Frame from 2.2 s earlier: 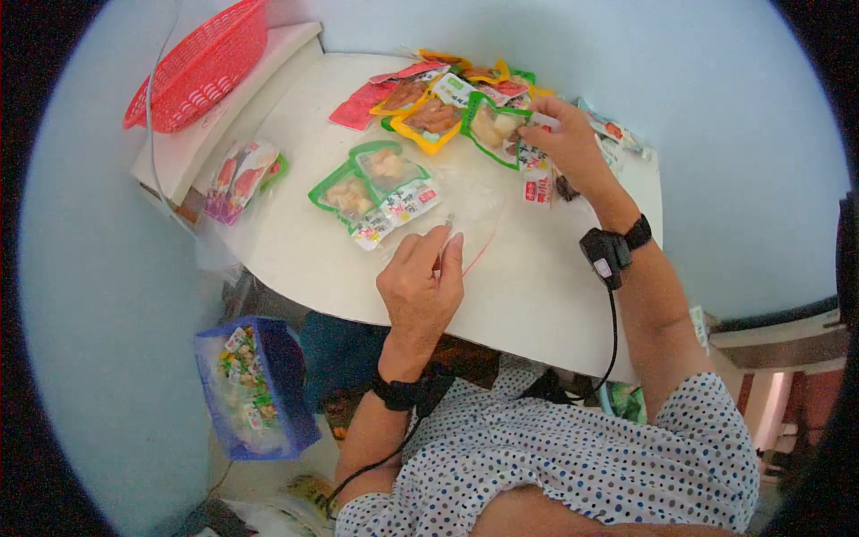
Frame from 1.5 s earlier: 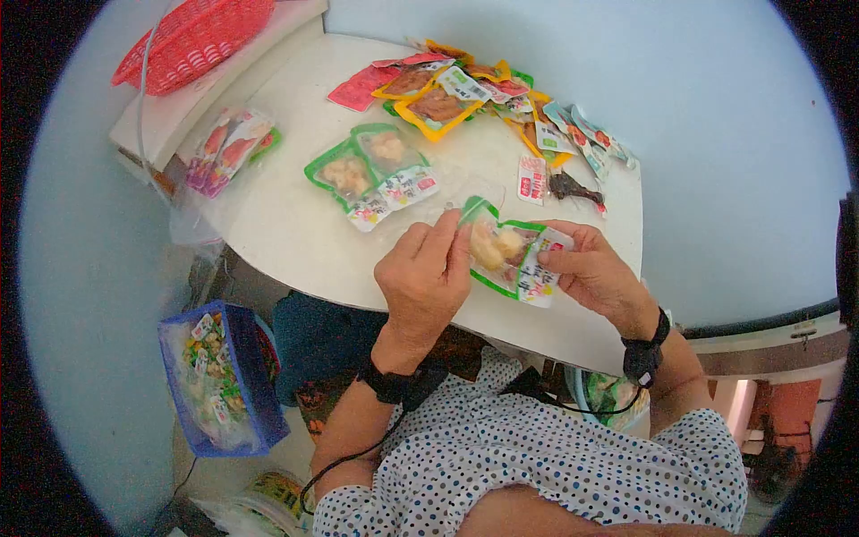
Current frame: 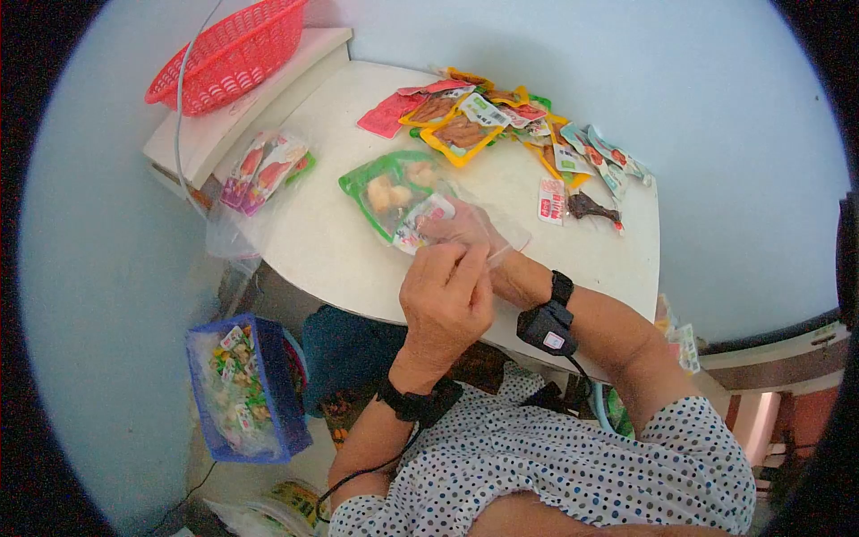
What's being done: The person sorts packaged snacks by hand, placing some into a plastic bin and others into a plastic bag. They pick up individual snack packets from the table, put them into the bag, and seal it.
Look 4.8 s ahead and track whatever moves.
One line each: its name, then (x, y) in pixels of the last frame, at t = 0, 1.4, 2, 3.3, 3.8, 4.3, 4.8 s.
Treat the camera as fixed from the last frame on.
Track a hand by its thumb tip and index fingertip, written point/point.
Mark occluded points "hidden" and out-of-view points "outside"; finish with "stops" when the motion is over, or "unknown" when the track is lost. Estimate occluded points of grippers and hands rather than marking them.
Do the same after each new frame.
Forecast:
green-edged snack packet: (399, 207) (388, 198) (398, 200) (384, 198) stops
yellow-edged snack packet: (466, 130) (466, 130) (466, 130) (466, 130) (463, 131) (517, 106) (538, 181)
left hand: (476, 265)/(484, 245) (459, 273)/(450, 206) (464, 268)/(449, 211) (451, 256)/(434, 204) (448, 258)/(433, 209) (448, 261)/(434, 213) (449, 262)/(437, 215)
right hand: (418, 221)/(418, 212) (421, 219)/(425, 193) (455, 255)/(447, 220) (491, 259)/(480, 264) (494, 151)/(466, 117) (527, 111)/(534, 111) (517, 146)/(514, 133)

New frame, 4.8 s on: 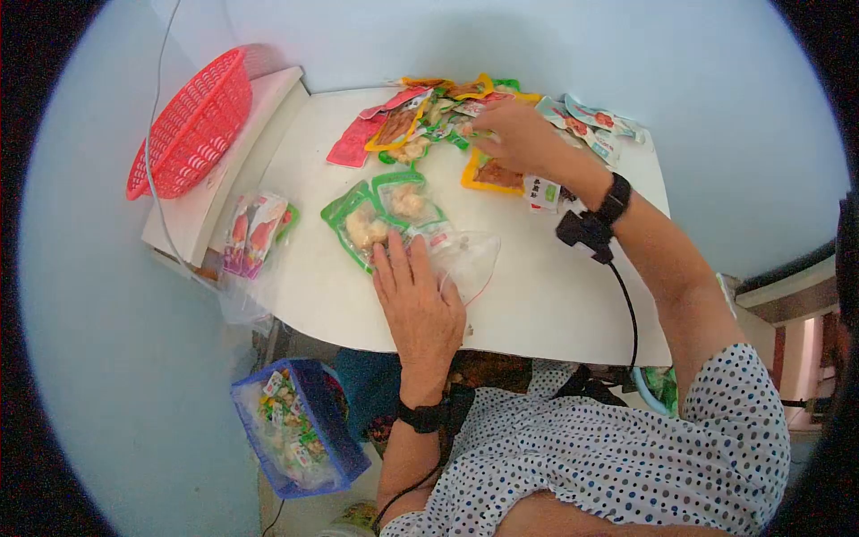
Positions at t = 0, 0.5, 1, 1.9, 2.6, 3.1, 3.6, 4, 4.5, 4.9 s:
green-edged snack packet: (416, 145) (411, 142) (444, 135) (547, 246) (540, 299) (484, 272) (439, 220) (429, 212) (426, 204) (424, 202)
left hand: (441, 281)/(416, 240) (442, 280)/(416, 239) (442, 278)/(416, 241) (446, 277)/(434, 247) (458, 265)/(454, 250) (472, 266)/(471, 243) (477, 262)/(479, 240) (469, 264)/(469, 240) (465, 241)/(455, 215) (461, 239)/(451, 220)
right hand: (484, 143)/(478, 130) (437, 141)/(425, 134) (464, 120)/(476, 118) (561, 266)/(570, 226) (561, 297)/(558, 289) (502, 272)/(481, 261) (456, 232)/(441, 218) (461, 223)/(457, 238) (469, 222)/(459, 224) (481, 223)/(486, 201)

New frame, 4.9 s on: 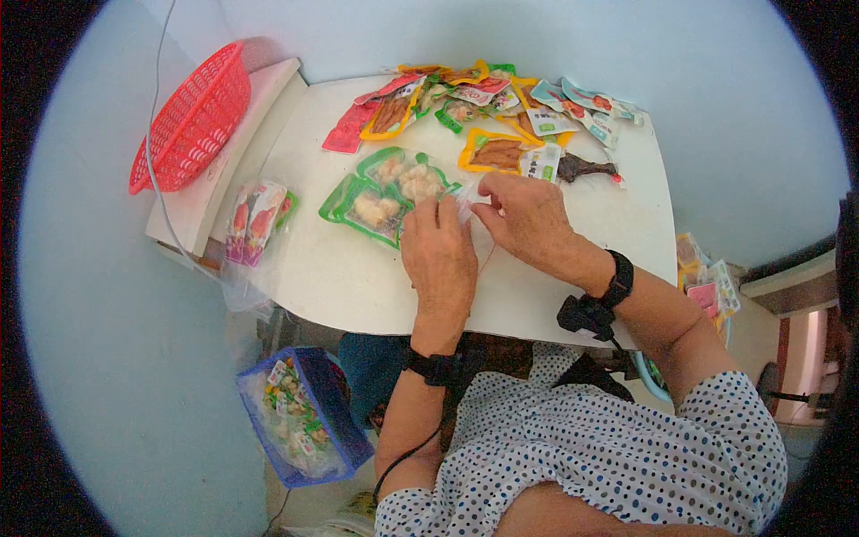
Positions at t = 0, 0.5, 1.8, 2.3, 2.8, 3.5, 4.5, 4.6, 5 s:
clear zip plastic bag: (407, 207) (405, 208) (391, 255) (397, 260) (397, 261) (404, 257) (408, 255) (409, 255) (414, 252)
green-edged snack packet: (377, 213) (375, 213) (366, 226) (372, 235) (372, 236) (377, 234) (380, 225) (381, 225) (388, 222)
green-edged snack packet: (424, 187) (422, 192) (419, 242) (428, 259) (424, 264) (439, 234) (441, 228) (442, 228) (451, 217)
left hand: (462, 224)/(452, 204) (450, 237)/(444, 227) (417, 317)/(415, 298) (410, 302)/(414, 309) (397, 293)/(414, 291) (412, 285)/(428, 279) (440, 254)/(445, 269) (442, 252)/(448, 270) (443, 270)/(441, 254)
right hand: (483, 207)/(488, 184) (475, 219)/(474, 213) (448, 327)/(465, 319) (446, 354)/(452, 341) (440, 354)/(447, 341) (448, 358)/(447, 344) (450, 362)/(455, 349) (451, 362)/(456, 349) (451, 342)/(461, 329)

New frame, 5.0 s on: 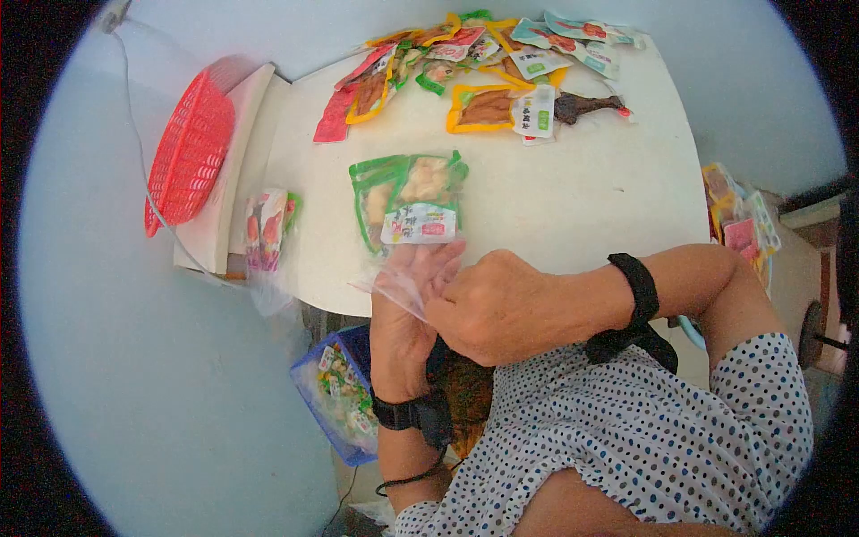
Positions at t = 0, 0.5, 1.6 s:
clear zip plastic bag: (409, 232) (409, 228) (379, 195)
left hand: (433, 250)/(433, 231) (390, 311)/(357, 293) (267, 237)/(263, 218)
right hand: (447, 327)/(455, 313) (451, 245)/(466, 235) (479, 121)/(482, 117)

